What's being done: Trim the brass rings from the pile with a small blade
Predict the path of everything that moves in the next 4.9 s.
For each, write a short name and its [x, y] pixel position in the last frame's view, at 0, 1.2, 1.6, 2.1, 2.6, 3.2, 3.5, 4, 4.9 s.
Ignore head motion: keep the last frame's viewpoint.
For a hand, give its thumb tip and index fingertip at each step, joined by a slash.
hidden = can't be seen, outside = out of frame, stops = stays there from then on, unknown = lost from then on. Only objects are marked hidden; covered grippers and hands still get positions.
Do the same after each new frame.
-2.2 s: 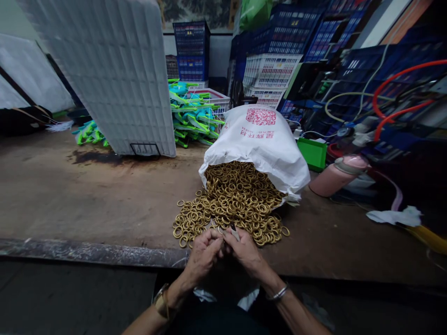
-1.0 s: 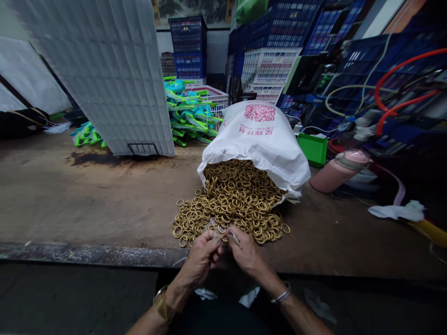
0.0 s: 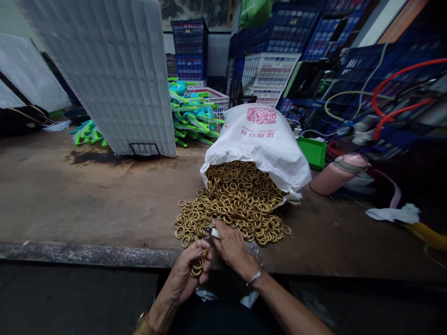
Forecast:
small blade with white-wrapped handle: [214, 233] [225, 231] [223, 232] [225, 236] [222, 237] [223, 232] [216, 242] [213, 236] [220, 237]
handful of brass rings: [197, 267] [197, 244] hidden hidden hidden [205, 269] hidden hidden [196, 269]
left hand: [203, 249]/[207, 248] [212, 235]/[213, 239] [215, 237]/[215, 240] [214, 237]/[212, 241] [214, 238]/[210, 243] [215, 244]/[211, 249] [212, 241]/[208, 246] [210, 247]/[206, 253] [204, 242]/[201, 247]
right hand: [217, 235]/[215, 229] [215, 230]/[219, 234] [214, 230]/[218, 238] [221, 234]/[219, 240] [228, 243]/[219, 237] [227, 238]/[220, 237] [224, 247]/[213, 238] [225, 242]/[218, 236] [209, 234]/[211, 242]

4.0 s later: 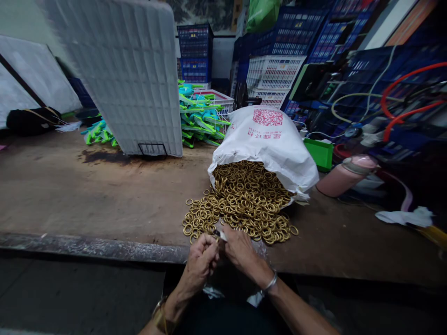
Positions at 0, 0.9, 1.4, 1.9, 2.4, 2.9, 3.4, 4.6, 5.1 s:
small blade with white-wrapped handle: [221, 234] [229, 235] [228, 234] [228, 233] [228, 231] [229, 236] [226, 245] [236, 227] [240, 229]
handful of brass rings: hidden [207, 264] [204, 251] [209, 259] [209, 262] [209, 261] [207, 260] [209, 270] hidden
brass ring: [217, 241] [216, 241] [218, 243] [218, 243] [221, 245] [217, 247] [217, 243] [218, 252] hidden
left hand: [220, 244]/[216, 250] [214, 238]/[211, 244] [220, 240]/[218, 244] [219, 237]/[217, 240] [221, 242]/[216, 244] [219, 245]/[216, 243] [217, 242]/[213, 242] [218, 252]/[218, 247] [158, 201]/[167, 192]
right hand: [234, 240]/[226, 235] [219, 232]/[221, 240] [218, 231]/[220, 240] unknown

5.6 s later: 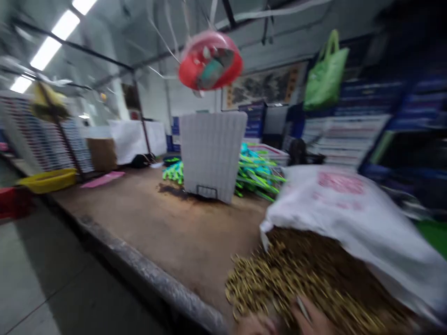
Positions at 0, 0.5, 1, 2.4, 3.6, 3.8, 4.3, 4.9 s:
left hand: [248, 280]/[249, 278] outside outside outside outside outside outside outside

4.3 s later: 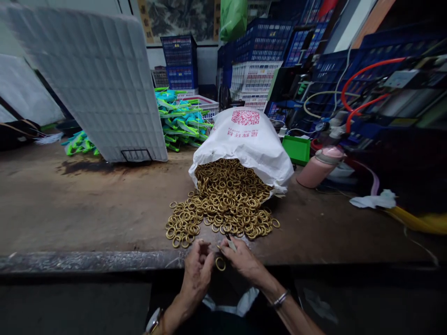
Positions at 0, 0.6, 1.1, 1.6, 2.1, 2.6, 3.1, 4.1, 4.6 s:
small blade with white-wrapped handle: [231, 245] [230, 246] [229, 246] [223, 256] [227, 234] [216, 226] [229, 234] [225, 238] [216, 248]
brass ring: [216, 249] [217, 257] [217, 255] [215, 255] [211, 257] hidden hidden hidden hidden
left hand: [215, 252]/[213, 247] [214, 253]/[215, 258] [216, 255]/[215, 262] [214, 253]/[212, 259] [214, 256]/[217, 266] [202, 251]/[205, 257] [209, 239]/[209, 233] [210, 246]/[210, 255] [208, 244]/[205, 251]
right hand: [221, 246]/[223, 251] [219, 245]/[221, 254] [220, 247]/[220, 253] [225, 260]/[219, 261] [231, 238]/[225, 235] [225, 229]/[220, 226] [221, 232]/[222, 238] [216, 239]/[217, 248] [223, 257]/[214, 251]

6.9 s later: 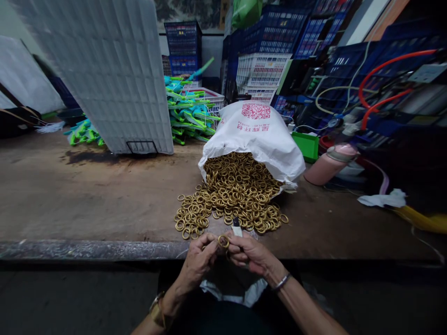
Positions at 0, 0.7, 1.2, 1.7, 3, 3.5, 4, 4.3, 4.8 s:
small blade with white-wrapped handle: [237, 229] [232, 233] [231, 234] [225, 243] [215, 220] [229, 226] [232, 231] [236, 238] [228, 249]
brass ring: hidden hidden hidden hidden hidden [217, 226] [220, 233] [223, 240] [222, 249]
left hand: [220, 240]/[219, 247] [221, 241]/[222, 248] [219, 241]/[218, 250] [218, 238]/[215, 246] [200, 233]/[200, 236] [217, 226]/[217, 230] [222, 233]/[219, 241] [222, 240]/[218, 249] [226, 248]/[221, 257]
right hand: [226, 237]/[230, 240] [221, 233]/[227, 243] [222, 234]/[225, 244] [231, 250]/[223, 247] [218, 221]/[215, 224] [219, 222]/[221, 233] [222, 227]/[227, 239] [228, 236]/[226, 245] [235, 254]/[226, 252]

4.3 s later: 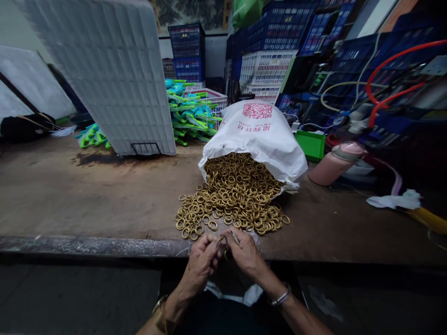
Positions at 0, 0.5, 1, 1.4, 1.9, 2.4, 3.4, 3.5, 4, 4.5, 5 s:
small blade with white-wrapped handle: [235, 237] [227, 249] [214, 222] [215, 223] [230, 239] [235, 239] [221, 230] [219, 226] [212, 227] [224, 228] [224, 236]
handful of brass rings: hidden hidden [199, 272] [197, 262] [203, 250] [204, 259] [208, 282] [202, 274] [198, 262] [198, 257] [198, 251]
brass ring: hidden hidden hidden hidden [218, 241] [223, 245] [216, 252] [210, 247] hidden hidden hidden
left hand: [219, 239]/[216, 248] [223, 247]/[219, 256] [206, 247]/[210, 254] [202, 239]/[203, 245] [218, 241]/[218, 249] [223, 243]/[221, 253] [213, 250]/[212, 260] [208, 248]/[211, 258] [201, 244]/[205, 245] [210, 240]/[211, 238] [210, 242]/[211, 248]
right hand: [226, 235]/[225, 244] [234, 254]/[225, 251] [216, 224]/[215, 221] [222, 226]/[215, 222] [221, 235]/[220, 243] [225, 236]/[227, 246] [230, 236]/[222, 230] [225, 231]/[219, 227] [215, 230]/[214, 222] [214, 228]/[216, 232] [214, 235]/[216, 241]

